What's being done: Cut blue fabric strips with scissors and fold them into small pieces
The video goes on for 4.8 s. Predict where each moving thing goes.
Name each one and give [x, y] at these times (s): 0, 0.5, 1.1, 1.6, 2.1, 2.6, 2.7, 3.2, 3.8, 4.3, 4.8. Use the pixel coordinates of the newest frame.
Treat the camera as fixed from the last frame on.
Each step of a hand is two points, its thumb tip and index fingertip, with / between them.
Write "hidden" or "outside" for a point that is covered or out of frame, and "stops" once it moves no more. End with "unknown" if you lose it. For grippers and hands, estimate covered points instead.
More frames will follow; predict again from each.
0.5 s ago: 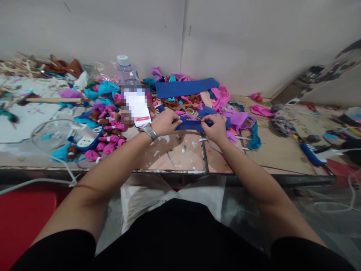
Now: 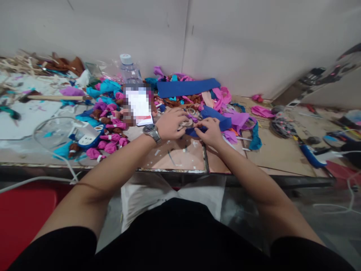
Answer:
dark blue fabric strip: [192, 132] [190, 136] [181, 139] [180, 139] [181, 139] [180, 139] [180, 139] [189, 136] [189, 135] [182, 139] [181, 139]
left hand: [185, 130]/[189, 123] [191, 132]/[187, 136] [189, 133]/[188, 137] [191, 131]/[185, 137] [191, 131]/[187, 135] [190, 130]/[187, 135] [190, 131]/[187, 136] [192, 130]/[188, 135] [192, 129]/[187, 135] [189, 133]/[188, 135] [189, 133]/[188, 135]

